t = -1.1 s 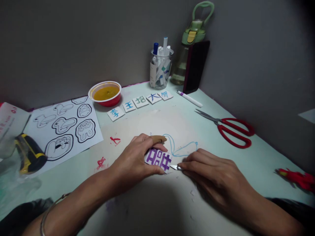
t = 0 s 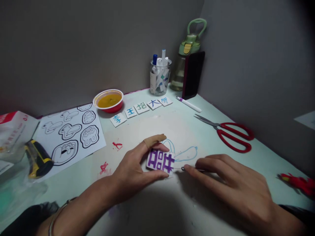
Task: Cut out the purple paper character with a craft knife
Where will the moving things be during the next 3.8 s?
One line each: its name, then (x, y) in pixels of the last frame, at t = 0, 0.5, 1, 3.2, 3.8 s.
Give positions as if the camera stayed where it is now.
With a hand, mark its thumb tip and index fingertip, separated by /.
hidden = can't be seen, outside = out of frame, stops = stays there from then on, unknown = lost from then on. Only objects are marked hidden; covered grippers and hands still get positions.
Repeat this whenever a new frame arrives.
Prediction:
purple paper character: (160, 161) (167, 169) (162, 165) stops
metal craft knife: (184, 169) (190, 167) (188, 155) (183, 159) (182, 158)
left hand: (168, 175)/(164, 138) (173, 179)/(173, 143) (166, 176)/(168, 146) (92, 98)/(96, 99) (96, 107)/(95, 100)
right hand: (208, 175)/(186, 168) (178, 176)/(191, 187) (195, 162)/(192, 162) (191, 162)/(184, 160) (192, 160)/(185, 161)

